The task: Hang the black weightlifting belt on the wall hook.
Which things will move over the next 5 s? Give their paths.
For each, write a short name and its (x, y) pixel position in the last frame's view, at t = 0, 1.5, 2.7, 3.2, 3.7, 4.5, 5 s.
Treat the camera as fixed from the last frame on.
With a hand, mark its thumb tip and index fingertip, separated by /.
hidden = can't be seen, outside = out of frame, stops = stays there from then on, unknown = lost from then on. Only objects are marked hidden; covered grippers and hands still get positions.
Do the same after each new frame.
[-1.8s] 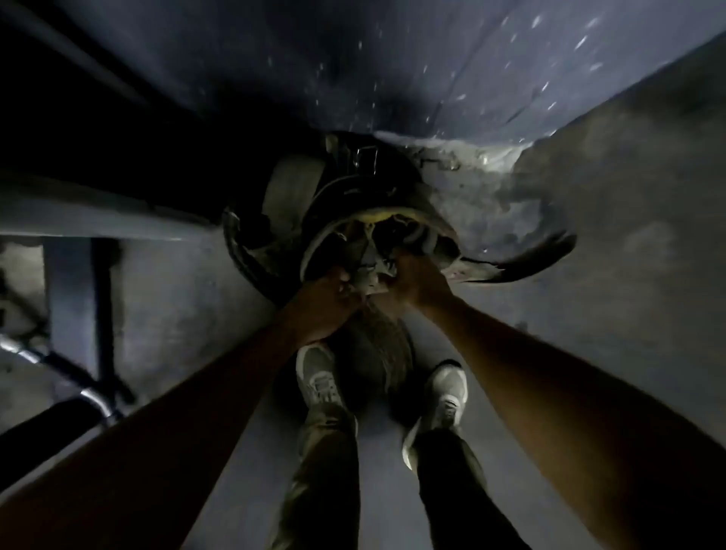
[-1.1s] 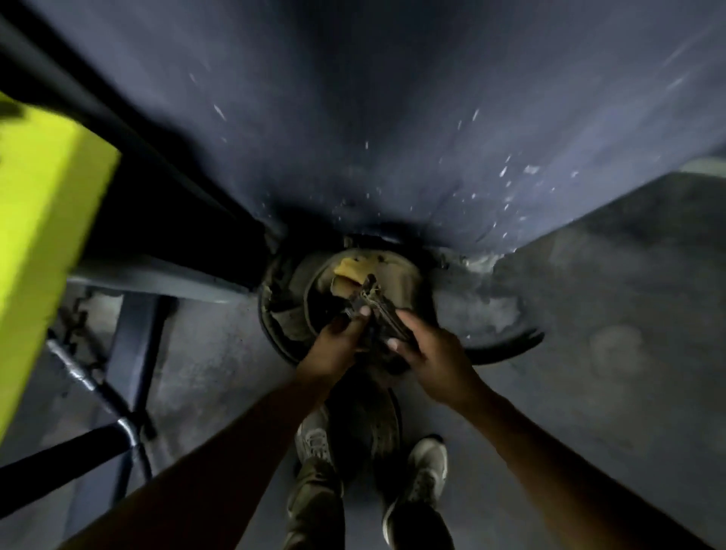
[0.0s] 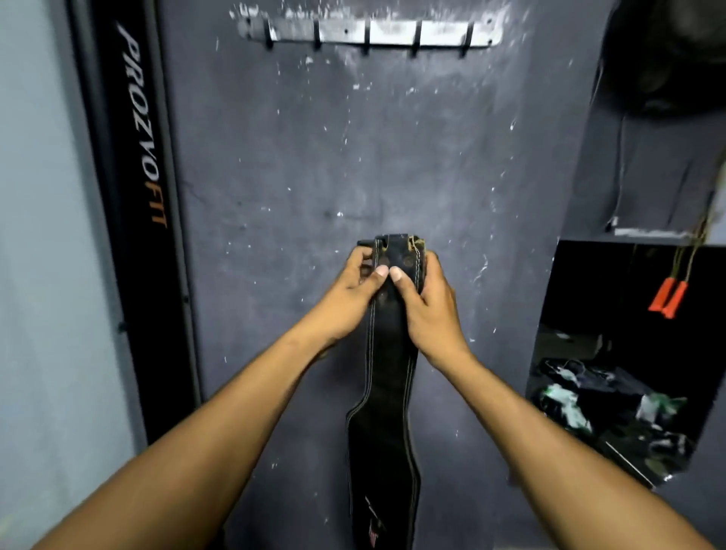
black leather weightlifting belt with red logo: (382, 488) (403, 441) (360, 472) (368, 452) (410, 389) (442, 277) (424, 269)
left hand: (382, 270)/(388, 263) (389, 435)/(390, 398) (363, 130)/(378, 156) (393, 196)/(412, 210) (436, 162)/(455, 198) (487, 18)/(488, 59) (456, 51)/(456, 82)
right hand: (395, 269)/(399, 258) (416, 144)/(427, 133) (358, 471)/(364, 441) (429, 232)/(398, 244) (470, 164)/(468, 174) (518, 14)/(511, 6) (495, 41)/(506, 13)

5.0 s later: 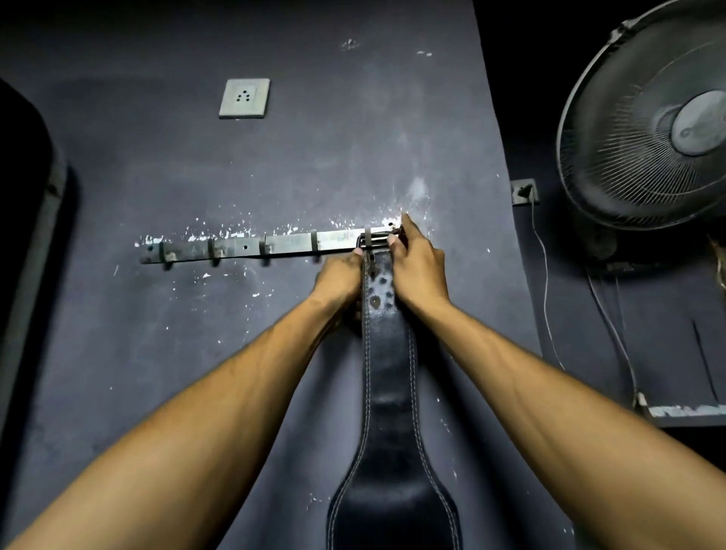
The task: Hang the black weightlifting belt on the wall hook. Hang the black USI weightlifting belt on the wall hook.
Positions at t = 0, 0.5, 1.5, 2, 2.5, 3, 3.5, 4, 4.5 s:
black leather weightlifting belt with red logo: (392, 505) outside outside outside outside outside stops
left hand: (358, 249)/(370, 275) (378, 313)/(384, 320) outside outside unknown
right hand: (396, 237)/(404, 213) (390, 300)/(394, 322) outside outside outside unknown

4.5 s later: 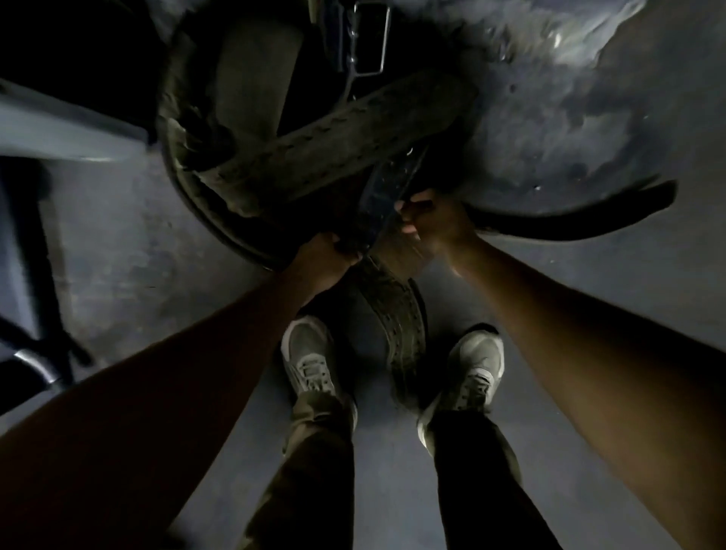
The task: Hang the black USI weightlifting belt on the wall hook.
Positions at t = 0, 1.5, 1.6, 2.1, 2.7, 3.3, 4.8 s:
black USI weightlifting belt: (193, 193) (314, 208) (305, 209) (301, 156) (405, 162) (419, 213) hidden
left hand: (357, 254)/(340, 244) (267, 144)/(292, 161) (327, 190)/(265, 213) (247, 177)/(269, 189) (333, 48)/(358, 47) outside unknown
right hand: (395, 209)/(402, 214) (483, 119)/(532, 113) (415, 56)/(450, 71) (345, 183)/(358, 160) outside/(372, 18) (410, 202)/(411, 83) unknown

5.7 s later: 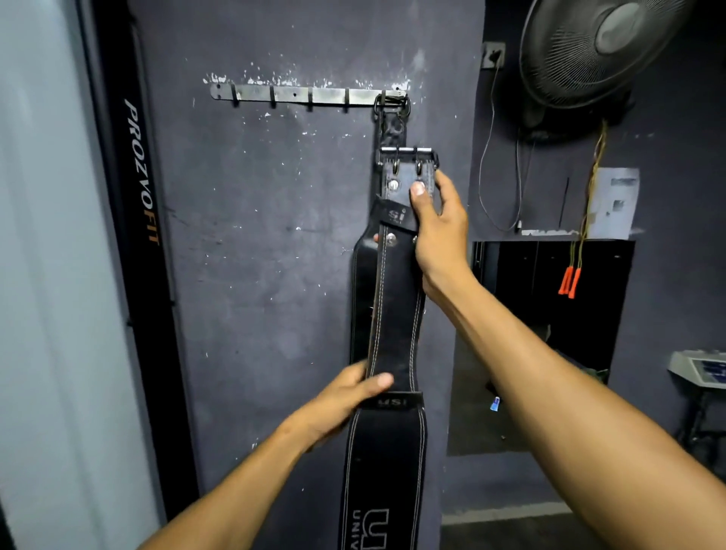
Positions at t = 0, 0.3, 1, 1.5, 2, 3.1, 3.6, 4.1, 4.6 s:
black USI weightlifting belt: (386, 476) (384, 472) (385, 458) (403, 519) (407, 547) (387, 502) (358, 358) (355, 265) (354, 264)
left hand: (391, 370)/(402, 362) (388, 375)/(393, 376) (377, 502)/(375, 481) (369, 296)/(384, 283) (384, 228)/(393, 230) (387, 214)/(369, 215) (342, 182)/(351, 190) (328, 95)/(334, 123) (340, 114)/(348, 137)
right hand: (412, 190)/(418, 177) (407, 184)/(418, 171) (419, 150)/(429, 142) (401, 228)/(407, 216) (388, 338)/(382, 329) (422, 230)/(411, 225) (365, 180)/(368, 183) (357, 100)/(364, 129) (359, 114)/(363, 139)

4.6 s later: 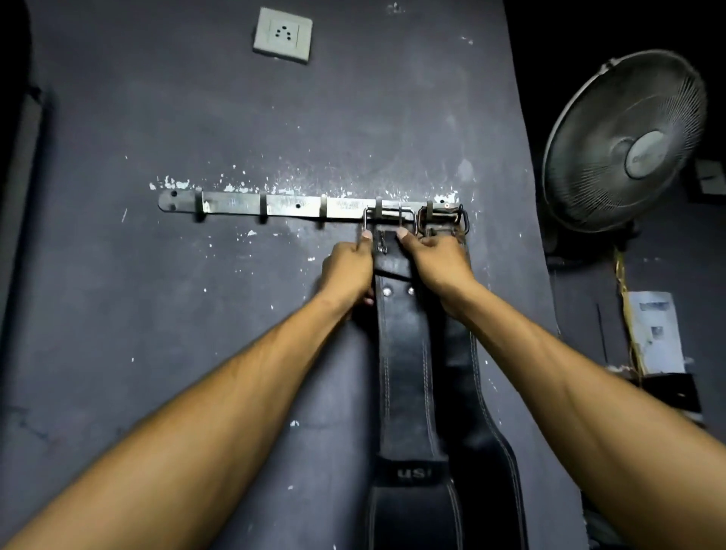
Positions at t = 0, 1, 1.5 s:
black USI weightlifting belt: (413, 499) outside outside
left hand: (369, 229)/(376, 262) (399, 433)/(410, 452) outside
right hand: (399, 229)/(408, 263) (423, 422)/(399, 434) outside

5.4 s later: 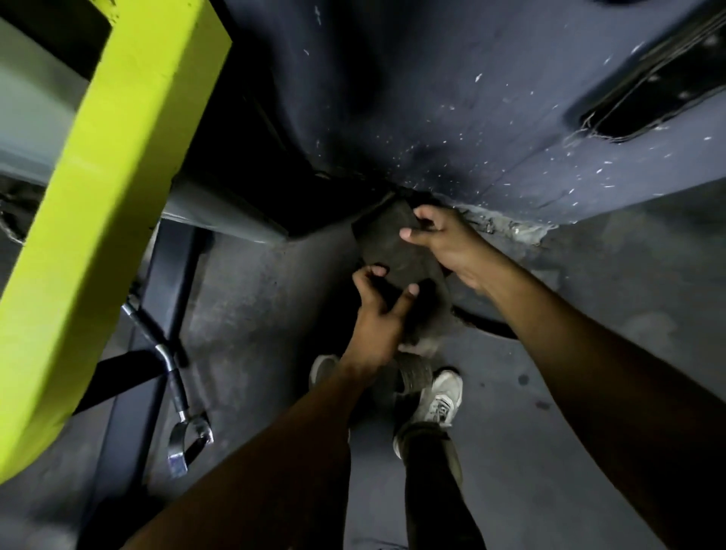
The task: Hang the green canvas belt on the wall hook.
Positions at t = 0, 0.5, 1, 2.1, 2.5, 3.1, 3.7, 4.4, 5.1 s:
green canvas belt: (403, 266) (494, 281) hidden hidden hidden hidden hidden hidden hidden
left hand: (413, 288)/(389, 278) (525, 150)/(524, 149) unknown
right hand: (401, 232)/(407, 218) (659, 409)/(595, 363) unknown

